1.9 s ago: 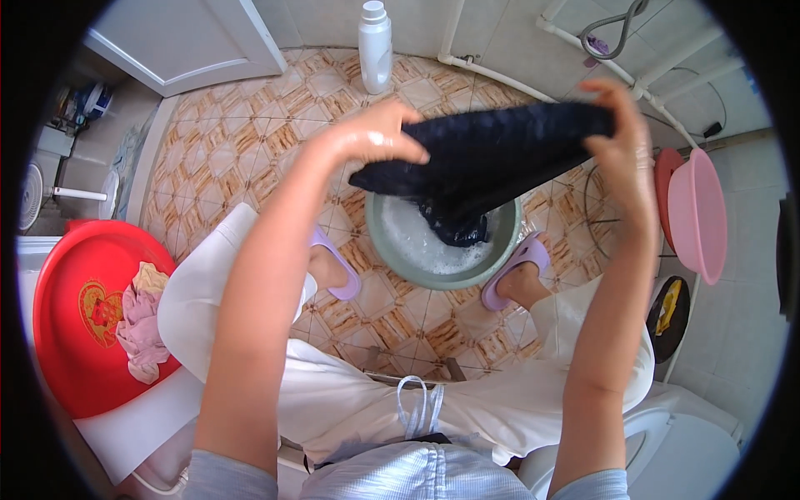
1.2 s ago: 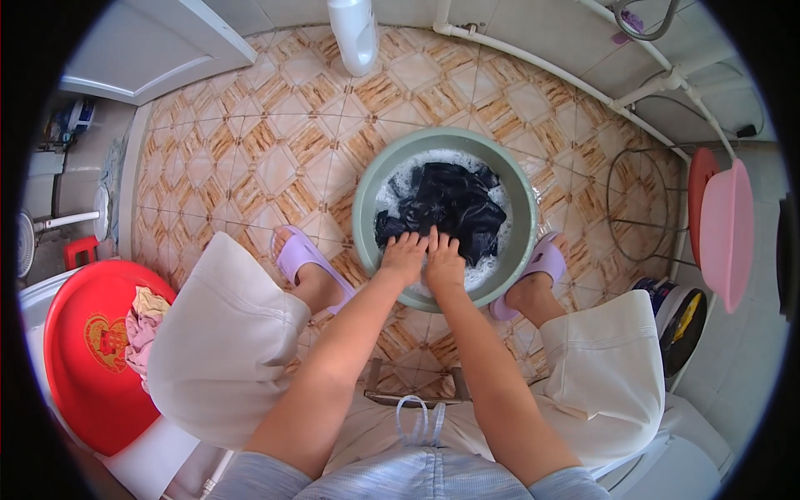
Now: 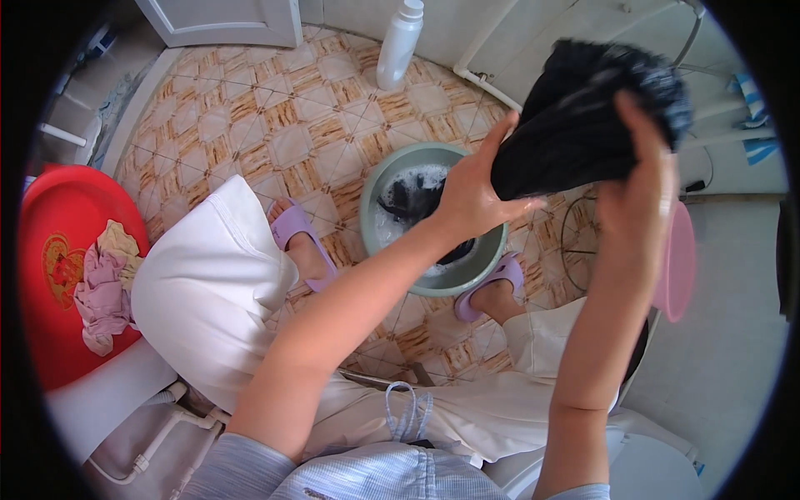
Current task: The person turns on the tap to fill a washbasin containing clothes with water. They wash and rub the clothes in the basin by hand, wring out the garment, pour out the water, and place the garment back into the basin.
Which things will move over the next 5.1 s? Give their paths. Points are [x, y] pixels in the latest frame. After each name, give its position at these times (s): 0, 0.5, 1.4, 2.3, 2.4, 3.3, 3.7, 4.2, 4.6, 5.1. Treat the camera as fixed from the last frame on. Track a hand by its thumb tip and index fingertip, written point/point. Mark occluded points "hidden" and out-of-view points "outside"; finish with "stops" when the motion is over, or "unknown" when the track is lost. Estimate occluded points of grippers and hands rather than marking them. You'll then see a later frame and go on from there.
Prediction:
dark navy garment: [575, 131] [597, 167] [415, 229] [545, 169] [567, 166] [456, 215] [417, 217] [426, 226] [448, 215] [419, 223]
left hand: [539, 207]/[510, 117] [406, 200]/[400, 194] [402, 242]/[406, 215] [513, 156]/[546, 116] [528, 158]/[551, 104] [402, 199]/[391, 198] [404, 257]/[410, 223] [421, 283]/[406, 255] [427, 211]/[422, 224] [425, 236]/[426, 231]
right hand: [631, 101]/[622, 86] [756, 168]/[754, 145] [427, 243]/[433, 238] [567, 178]/[585, 135] [609, 179]/[629, 134] [506, 196]/[516, 170] [420, 232]/[428, 217] [432, 209]/[441, 218] [467, 218]/[487, 200] [454, 215]/[459, 213]

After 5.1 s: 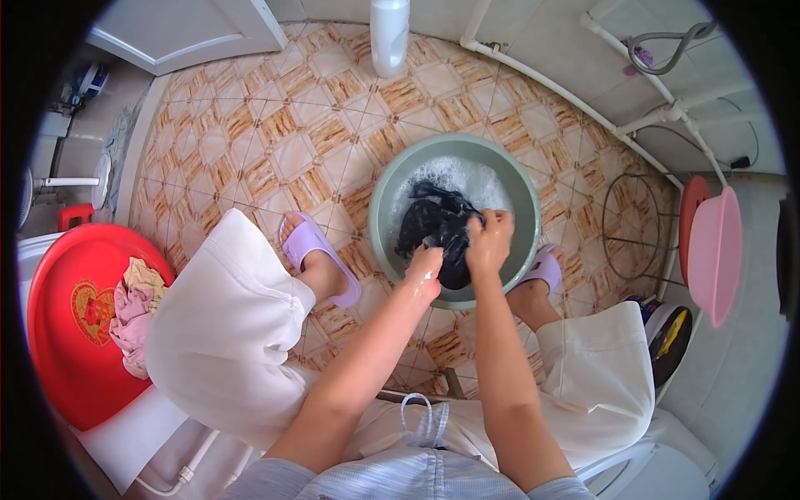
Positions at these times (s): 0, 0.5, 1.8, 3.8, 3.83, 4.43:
dark navy garment: [439, 229] [435, 228] [431, 230] [431, 214] [431, 214] [434, 228]
left hand: [446, 242]/[449, 235] [440, 228]/[452, 235] [439, 215]/[431, 206] [439, 226]/[432, 198] [440, 225]/[432, 201] [412, 209]/[405, 213]
right hand: [476, 219]/[482, 215] [437, 239]/[449, 236] [475, 220]/[491, 213] [438, 230]/[452, 209] [439, 229]/[452, 210] [452, 217]/[467, 210]

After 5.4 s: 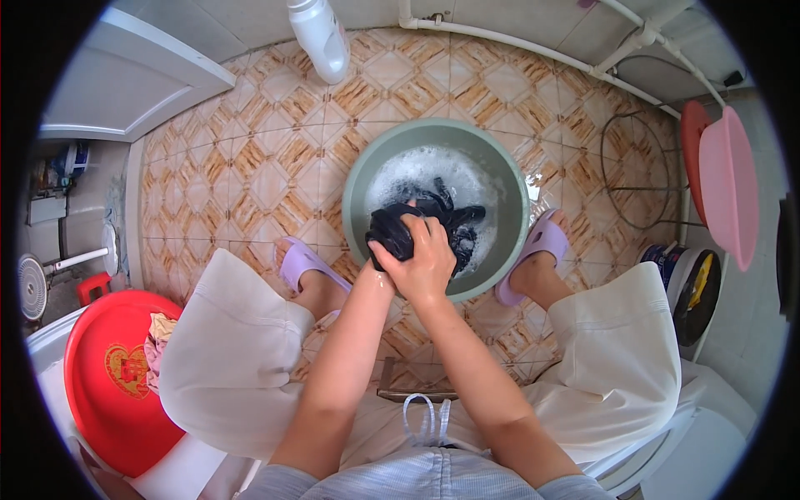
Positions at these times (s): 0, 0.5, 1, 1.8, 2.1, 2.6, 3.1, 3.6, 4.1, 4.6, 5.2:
dark navy garment: [415, 227] [432, 216] [428, 203] [421, 215] [420, 183] [513, 174] [409, 225] [412, 266] [398, 272] [400, 270] [413, 268]
left hand: [398, 204]/[423, 209] [394, 213]/[386, 200] [423, 222]/[413, 207] [434, 260]/[390, 198] [457, 242]/[419, 182] [381, 168]/[383, 148] [364, 201]/[392, 183] [443, 257]/[459, 239] [416, 256]/[429, 236] [422, 252]/[427, 237] [401, 238]/[403, 235]
right hand: [392, 240]/[413, 217] [483, 207]/[497, 183] [437, 226]/[444, 199] [420, 217]/[432, 195] [334, 298]/[384, 174] [722, 415]/[756, 210] [486, 224]/[452, 212] [429, 248]/[428, 226] [412, 254]/[417, 218] [388, 293]/[413, 221] [430, 233]/[442, 243]

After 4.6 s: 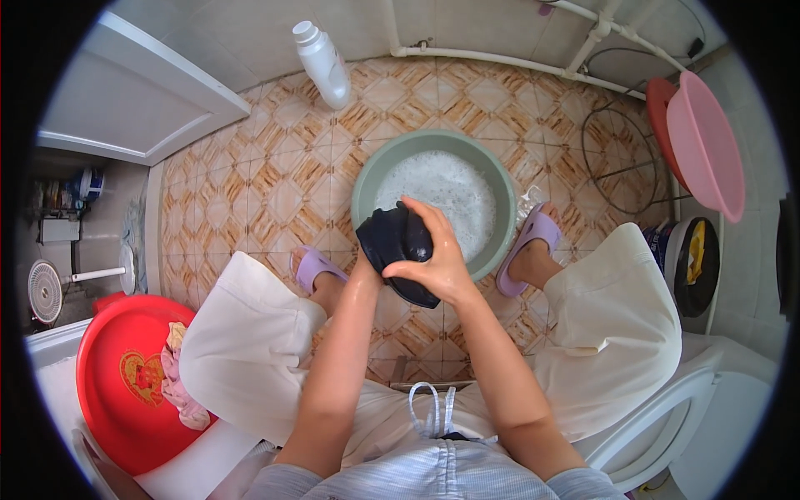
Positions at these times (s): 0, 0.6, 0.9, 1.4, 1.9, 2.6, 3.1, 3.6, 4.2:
dark navy garment: [398, 250] [413, 257] [414, 264] [398, 218] [415, 223] [431, 238] [421, 233] [393, 230] [413, 226]
green plastic washbasin: [434, 212] [434, 212] [434, 212] [446, 203] [469, 195] [459, 193] [473, 199] [467, 200] [459, 184]
left hand: [416, 235]/[420, 225] [400, 234]/[403, 233] [387, 239]/[391, 237] [355, 204]/[368, 198] [371, 213]/[384, 208] [391, 217]/[405, 213] [409, 218]/[413, 217] [408, 217]/[394, 226] [398, 213]/[403, 212]
right hand: [387, 266]/[404, 205] [423, 221]/[435, 229] [432, 230]/[437, 227] [468, 271]/[467, 274] [525, 221]/[529, 215] [512, 207]/[517, 199] [517, 245]/[520, 237] [510, 242]/[515, 232] [510, 181]/[512, 179]

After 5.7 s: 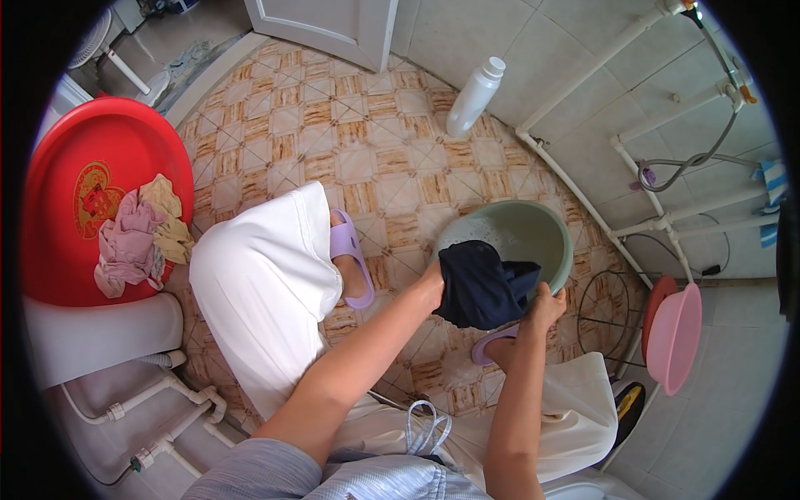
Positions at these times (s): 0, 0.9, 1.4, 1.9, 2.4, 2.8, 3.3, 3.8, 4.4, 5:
dark navy garment: [484, 286] [483, 284] [476, 281] [478, 238] [484, 262] [506, 250] stops
green plastic washbasin: [504, 260] [523, 241] [530, 232] [506, 239] [488, 240] [515, 243] [533, 235] [537, 231] [538, 234] [537, 244]
left hand: [476, 249]/[486, 256] [488, 271]/[490, 269] [471, 256]/[478, 259] [449, 230]/[453, 227] [481, 260]/[470, 242] [458, 259]/[446, 252] [488, 258]/[487, 256] [492, 256]/[492, 255] [502, 264]/[503, 260] [498, 274]/[489, 251]
right hand: [540, 284]/[546, 277] [542, 275]/[547, 278] [529, 276]/[537, 282] [562, 277]/[561, 278] [523, 301]/[513, 297] [516, 298]/[513, 294] [652, 217]/[668, 209] unknown

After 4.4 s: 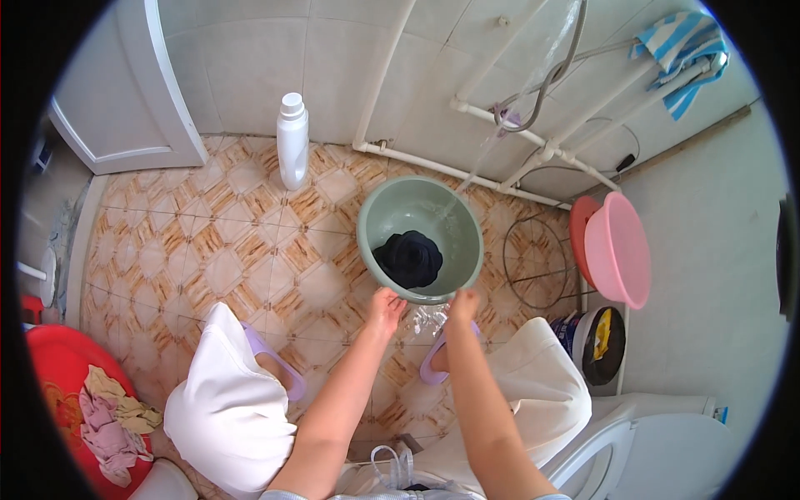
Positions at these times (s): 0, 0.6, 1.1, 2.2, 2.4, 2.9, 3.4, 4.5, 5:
dark navy garment: [409, 259] [409, 259] [409, 259] [416, 235] [416, 239] [425, 277] stops
green plastic washbasin: [420, 240] [424, 252] [428, 245] [422, 256] [424, 255] [421, 259] [423, 254] [428, 244] [428, 243]
left hand: [399, 291]/[399, 285] [396, 308]/[380, 285] [398, 293]/[392, 274] [393, 308]/[395, 309] [397, 310]/[398, 313] [397, 313]/[401, 314] [396, 308]/[399, 303] [400, 302]/[409, 289] [397, 295]/[408, 284]
right hand: [467, 284]/[469, 285] [440, 310]/[432, 307] [444, 299]/[441, 296] [429, 239]/[450, 216] [420, 257]/[428, 229] [453, 301]/[469, 294] [431, 314]/[422, 313] [440, 307]/[433, 299] [442, 306]/[437, 301]

